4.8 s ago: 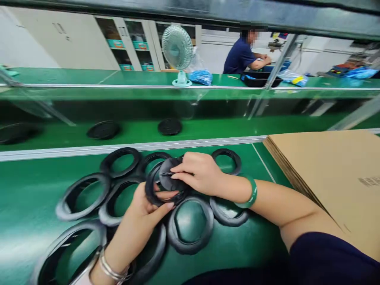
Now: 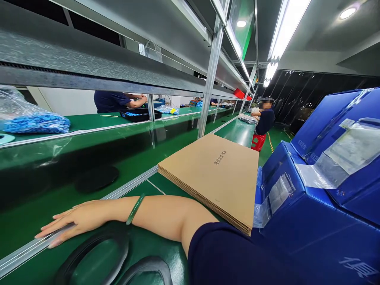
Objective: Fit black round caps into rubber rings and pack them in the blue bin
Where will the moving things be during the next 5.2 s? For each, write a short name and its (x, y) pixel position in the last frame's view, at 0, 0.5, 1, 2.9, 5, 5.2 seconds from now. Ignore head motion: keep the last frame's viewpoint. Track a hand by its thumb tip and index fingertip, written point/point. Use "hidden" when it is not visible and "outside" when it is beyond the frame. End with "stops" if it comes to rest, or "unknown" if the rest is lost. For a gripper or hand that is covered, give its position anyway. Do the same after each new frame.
right hand: (47, 238)/(33, 243) (48, 246)/(36, 243) (52, 250)/(32, 250) unknown

